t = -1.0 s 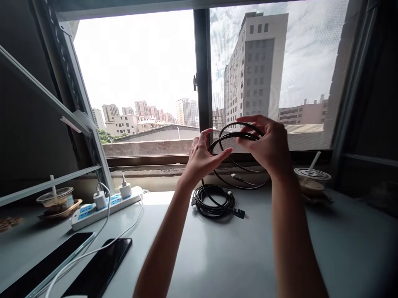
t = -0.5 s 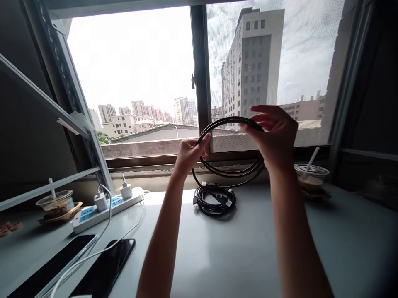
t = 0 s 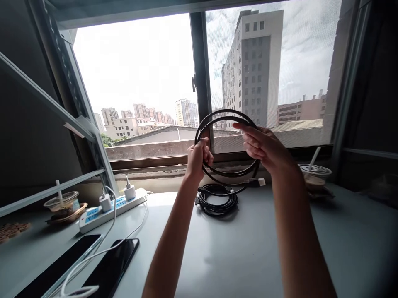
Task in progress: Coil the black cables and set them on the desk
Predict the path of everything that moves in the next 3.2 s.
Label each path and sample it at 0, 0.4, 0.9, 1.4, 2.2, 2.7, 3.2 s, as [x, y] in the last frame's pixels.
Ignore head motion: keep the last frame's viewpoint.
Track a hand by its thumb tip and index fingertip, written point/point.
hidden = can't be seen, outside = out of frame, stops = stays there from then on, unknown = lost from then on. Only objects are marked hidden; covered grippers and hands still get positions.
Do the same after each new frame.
black cable: [228, 145] [239, 140] [227, 140] [216, 161] [206, 160] [207, 170] [217, 175]
left hand: [208, 138]/[202, 153] [239, 157]/[238, 178] [212, 141]/[216, 152] [213, 147]/[210, 147] [200, 133]/[191, 153] [198, 144]/[195, 159] [201, 177]/[202, 170]
right hand: [237, 129]/[230, 129] [244, 119]/[240, 116] [236, 131]/[233, 127] [222, 143]/[220, 137] [208, 157]/[212, 155] [209, 151]/[205, 144] [224, 166]/[222, 163]

